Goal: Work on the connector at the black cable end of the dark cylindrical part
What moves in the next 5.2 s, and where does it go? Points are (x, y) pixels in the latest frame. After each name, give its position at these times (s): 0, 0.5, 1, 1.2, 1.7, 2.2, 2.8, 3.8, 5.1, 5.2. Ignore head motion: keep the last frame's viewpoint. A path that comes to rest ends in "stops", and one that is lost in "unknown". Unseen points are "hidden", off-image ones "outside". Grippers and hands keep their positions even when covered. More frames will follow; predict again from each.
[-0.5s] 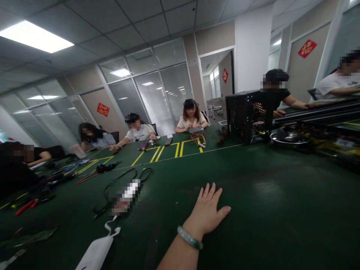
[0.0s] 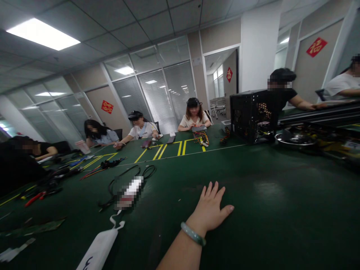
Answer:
dark cylindrical tool with black cable: hidden (276, 188) (202, 195) (203, 194) (198, 198) (195, 199) (195, 200) stops

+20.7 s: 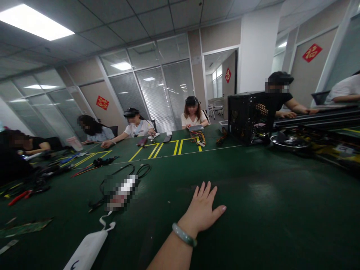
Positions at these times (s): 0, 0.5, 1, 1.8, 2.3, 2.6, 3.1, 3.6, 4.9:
dark cylindrical tool with black cable: hidden hidden (280, 186) (196, 198) (191, 201) (190, 201) (190, 201) stops

